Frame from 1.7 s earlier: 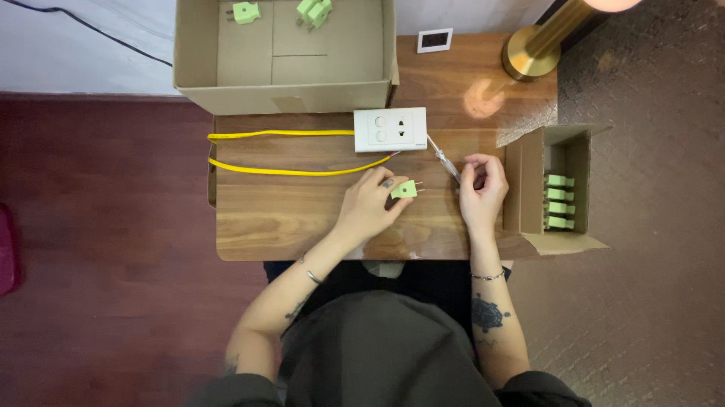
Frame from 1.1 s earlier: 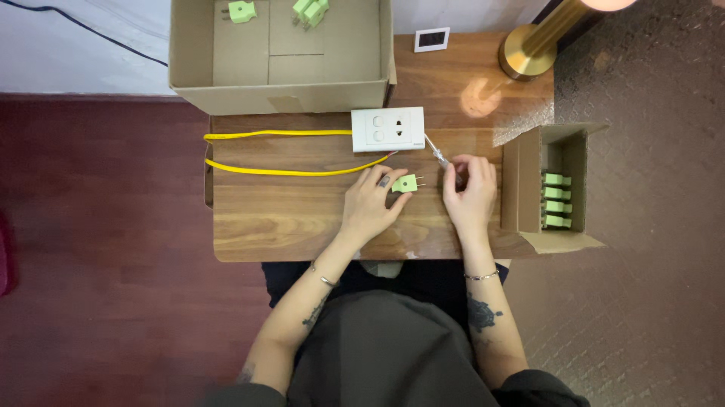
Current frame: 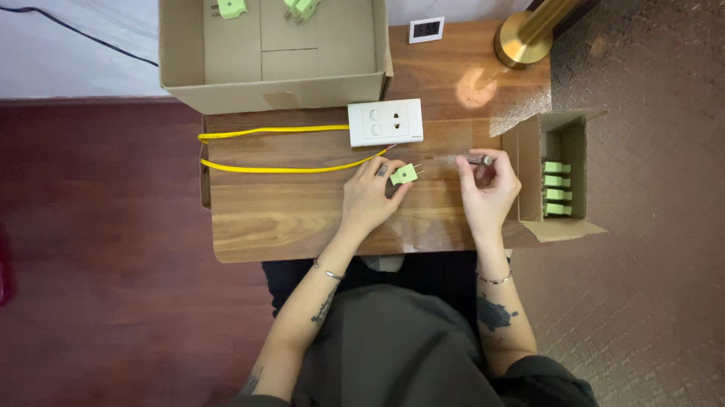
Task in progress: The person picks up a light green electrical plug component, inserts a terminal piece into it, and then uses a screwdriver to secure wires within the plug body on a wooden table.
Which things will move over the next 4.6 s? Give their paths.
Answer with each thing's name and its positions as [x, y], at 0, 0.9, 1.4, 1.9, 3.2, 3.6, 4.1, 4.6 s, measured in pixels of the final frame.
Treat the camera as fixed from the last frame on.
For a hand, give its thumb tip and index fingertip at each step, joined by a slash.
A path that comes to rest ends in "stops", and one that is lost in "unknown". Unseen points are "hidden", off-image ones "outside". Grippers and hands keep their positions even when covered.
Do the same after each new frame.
clear-handled tester screwdriver: [467, 159] [431, 162] [417, 160] [419, 171] [420, 158] [421, 161] [417, 158] [420, 165]
right hand: [459, 158]/[471, 155] [418, 163]/[425, 157] [400, 166]/[408, 161] [409, 172]/[398, 161] [412, 161]/[413, 155] [403, 173]/[415, 152] [416, 165]/[405, 149] [415, 168]/[406, 161]

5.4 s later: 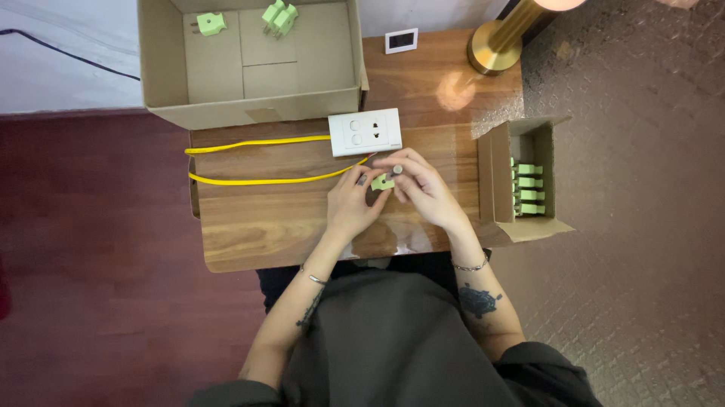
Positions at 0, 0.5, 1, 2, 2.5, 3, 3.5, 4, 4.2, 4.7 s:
right hand: [396, 172]/[377, 164] [380, 186]/[381, 175] [377, 191]/[385, 166] [383, 184]/[383, 172] [376, 190]/[388, 174] [392, 172]/[377, 160] [375, 187]/[379, 174] [377, 191]/[377, 161] [379, 189]/[386, 177] [383, 186]/[375, 159]

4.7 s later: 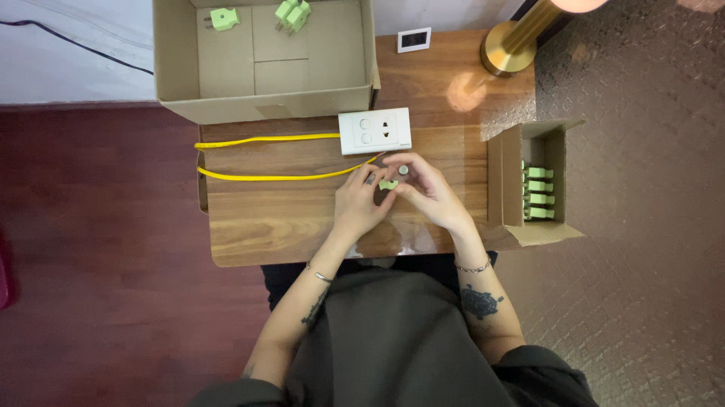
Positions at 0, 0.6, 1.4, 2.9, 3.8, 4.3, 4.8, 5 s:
clear-handled tester screwdriver: [401, 172] [404, 172] [406, 168] [442, 142] stops
metal plug prong terminal: hidden hidden hidden [407, 173] [407, 172] [407, 180] [407, 189] [407, 190]
metal plug prong terminal: hidden hidden hidden [408, 179] [408, 180] [408, 188] [408, 196] [407, 197]
right hand: [392, 186]/[385, 158] [401, 175]/[387, 168] [406, 169]/[397, 159] [443, 164]/[450, 155] [417, 178]/[413, 170] [405, 191]/[405, 180] [397, 205]/[397, 185] [397, 205]/[397, 186]

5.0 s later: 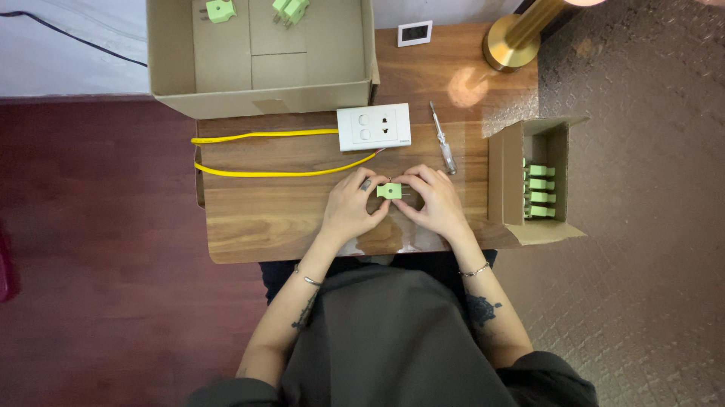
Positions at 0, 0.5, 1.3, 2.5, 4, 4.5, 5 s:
light green plug cover: [390, 191] [389, 191] [404, 166] [396, 175] [405, 164] stops
right hand: [395, 203]/[395, 184] [396, 203]/[395, 183] [409, 178]/[413, 159] [404, 185]/[402, 181] [409, 188]/[408, 185] [411, 188]/[409, 188] [417, 181]/[417, 183]

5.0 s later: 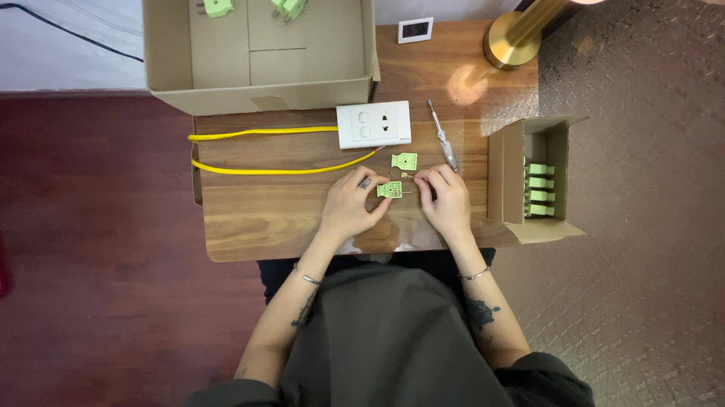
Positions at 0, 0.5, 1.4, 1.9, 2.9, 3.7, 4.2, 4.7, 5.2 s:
left hand: [387, 201]/[386, 184] [387, 202]/[386, 184] [388, 201]/[385, 184] [388, 201]/[386, 184] [388, 202]/[386, 184] [363, 164]/[366, 159] [368, 186]/[369, 184] [373, 195]/[375, 192] [371, 188]/[374, 191]
right hand: [417, 179]/[417, 181] [417, 179]/[418, 178] [408, 195]/[408, 194] [414, 186]/[416, 187] [399, 200]/[400, 183] stops

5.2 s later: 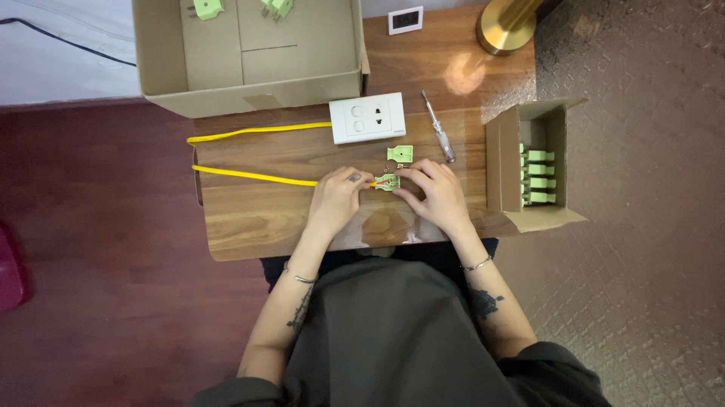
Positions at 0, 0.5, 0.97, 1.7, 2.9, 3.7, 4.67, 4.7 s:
metal plug prong terminal: hidden hidden hidden hidden [405, 171] [398, 183] stops
right hand: [395, 190]/[397, 174] [396, 191]/[397, 174] [395, 190]/[396, 173] [395, 189]/[397, 173] [411, 176]/[412, 172] [404, 185]/[403, 183] stops

